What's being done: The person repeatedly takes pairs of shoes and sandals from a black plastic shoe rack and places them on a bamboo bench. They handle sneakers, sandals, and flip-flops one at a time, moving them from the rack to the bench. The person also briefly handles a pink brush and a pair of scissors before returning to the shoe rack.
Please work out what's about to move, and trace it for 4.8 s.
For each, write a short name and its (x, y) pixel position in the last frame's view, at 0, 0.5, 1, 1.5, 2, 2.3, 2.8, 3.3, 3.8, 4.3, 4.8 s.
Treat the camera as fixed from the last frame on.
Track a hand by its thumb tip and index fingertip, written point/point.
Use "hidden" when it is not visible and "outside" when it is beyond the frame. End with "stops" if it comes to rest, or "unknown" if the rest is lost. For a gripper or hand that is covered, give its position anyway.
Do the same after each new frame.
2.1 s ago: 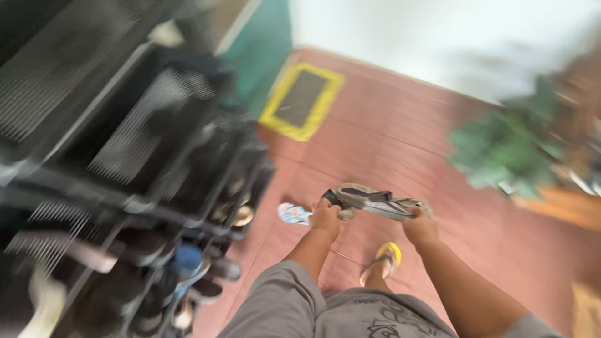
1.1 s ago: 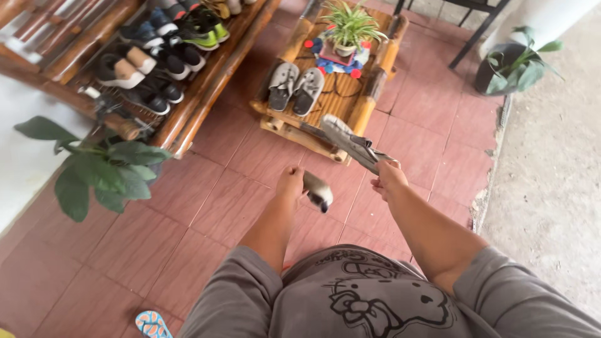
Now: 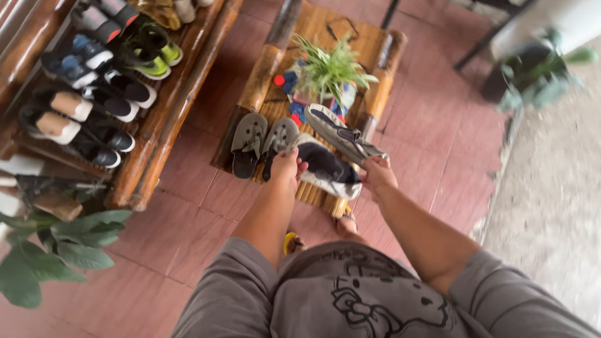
navy sneaker with white sole: (345, 136) (316, 138) (273, 145) hidden hidden hidden hidden hidden hidden hidden hidden
navy sneaker with white sole: (327, 167) (311, 175) (260, 171) hidden hidden hidden hidden hidden hidden hidden hidden
left hand: (297, 150)/(297, 152) (305, 171)/(287, 165) (206, 234)/(204, 230) outside outside outside outside outside outside outside outside
right hand: (363, 163)/(367, 161) (335, 162)/(341, 141) (214, 215)/(204, 191) outside outside outside outside outside outside outside outside

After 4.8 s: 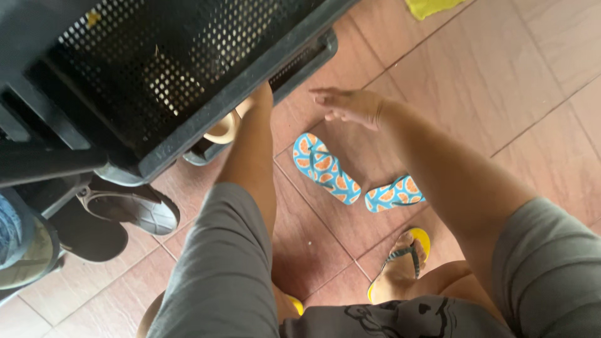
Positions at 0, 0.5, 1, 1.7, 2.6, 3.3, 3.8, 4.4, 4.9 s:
beige cross-strap slide sandal: (246, 103) (271, 128) (301, 159) (302, 159) (360, 130) (399, 110) (364, 142) (399, 137) (429, 152)
beige cross-strap slide sandal: (220, 127) (220, 127) (220, 127) (220, 137) (289, 125) (429, 75) (376, 78) (411, 84) (453, 112)
green flip-flop: hidden hidden hidden hidden (251, 10) (251, 10) (281, 51) (306, 74) (329, 224)
blue flip-flop with orange pattern: (326, 169) (326, 169) (326, 169) (326, 169) (326, 169) (326, 169) (326, 169) (326, 169) (312, 185)
left hand: (269, 80)/(260, 74) (250, 87)/(236, 91) (272, 122)/(260, 132) (226, 132)/(190, 138) (283, 153)/(266, 137) (337, 100)/(330, 92) (277, 69)/(262, 61) (270, 124)/(274, 104) (305, 186)/(322, 192)
right hand: (318, 100)/(311, 91) (337, 112)/(335, 103) (310, 167)/(314, 141) (316, 163)/(321, 156) (377, 109)/(356, 106) (416, 118)/(388, 99) (372, 141)/(364, 136) (409, 137)/(394, 124) (446, 155)/(422, 139)

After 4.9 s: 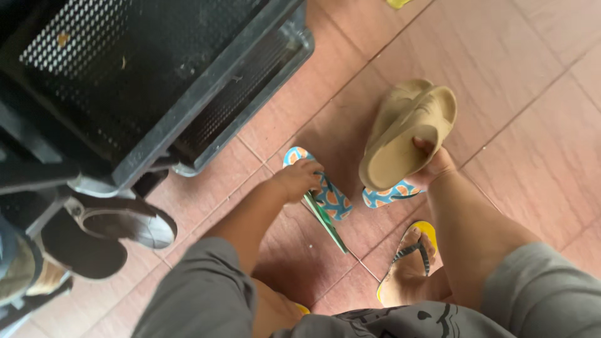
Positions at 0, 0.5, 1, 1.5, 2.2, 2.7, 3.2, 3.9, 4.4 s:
beige cross-strap slide sandal: (409, 139) (415, 143) (426, 140) (468, 125) (474, 303) outside outside outside outside
beige cross-strap slide sandal: (394, 111) (428, 104) (438, 99) (492, 89) (483, 242) outside outside outside outside
green flip-flop: (324, 221) (328, 219) (359, 211) (390, 181) (407, 268) hidden hidden outside outside
blue flip-flop with orange pattern: (319, 185) (309, 183) (343, 166) (388, 143) (388, 168) stops
left hand: (303, 190)/(319, 192) (317, 190)/(321, 191) (351, 180)/(353, 181) (376, 160)/(378, 160) (380, 254)/(391, 252) outside outside outside outside
right hand: (418, 141)/(398, 129) (417, 149)/(415, 141) (426, 140)/(428, 132) (468, 135)/(467, 131) (491, 298)/(468, 269) outside outside outside outside

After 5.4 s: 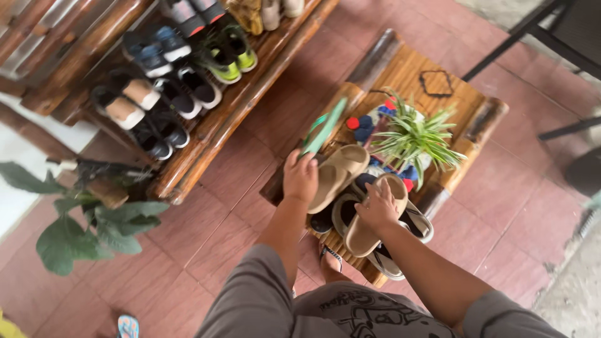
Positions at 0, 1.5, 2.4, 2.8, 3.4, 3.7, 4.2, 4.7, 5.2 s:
left hand: (314, 163)/(313, 156) outside outside outside outside outside outside outside outside
right hand: (356, 207)/(367, 183) outside outside outside outside outside outside outside outside

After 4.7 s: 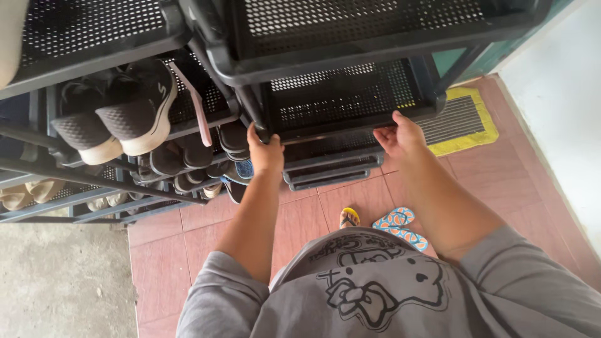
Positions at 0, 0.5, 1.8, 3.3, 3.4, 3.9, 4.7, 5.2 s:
narrow black plastic shoe rack: (343, 99) (370, 105) (398, 90) stops
pink long-handled brush: (193, 101) (193, 101) (193, 101) (193, 101) (193, 101) (193, 101) (206, 52) (169, 72)
left hand: (276, 136)/(255, 122) (293, 136)/(271, 119) (410, 239)/(410, 227) (257, 237)/(266, 233) (250, 234)/(254, 218) (191, 144)/(218, 135) (197, 117)/(217, 112) (218, 117)/(228, 103)
right hand: (395, 111)/(388, 117) (416, 129)/(410, 131) (459, 259)/(447, 253) (292, 235)/(276, 234) (273, 224)/(258, 223) (229, 123)/(229, 119) (245, 101)/(244, 94) (229, 134)/(226, 122)

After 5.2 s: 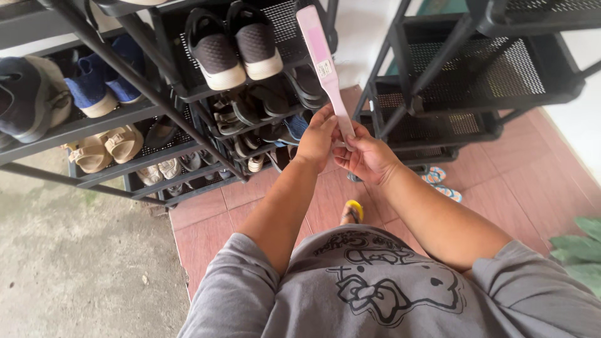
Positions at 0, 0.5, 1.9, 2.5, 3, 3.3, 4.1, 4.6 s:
narrow black plastic shoe rack: (474, 80) (474, 80) (412, 73) (416, 70) (419, 71) (418, 74) stops
pink long-handled brush: (325, 70) (330, 92) (560, 53) (539, 107) (419, 108) (461, 112) (368, 106) (371, 111)
left hand: (334, 117)/(338, 105) (348, 140)/(350, 129) (415, 14)/outside (419, 13)/outside (423, 9)/outside (423, 6)/outside (417, 7)/outside (413, 10)/outside
right hand: (348, 134)/(342, 123) (349, 143)/(345, 138) (550, 93)/(549, 71) (510, 142)/(526, 129) (422, 140)/(428, 126) (441, 137)/(451, 122) (392, 135)/(387, 112) (386, 152)/(384, 145)

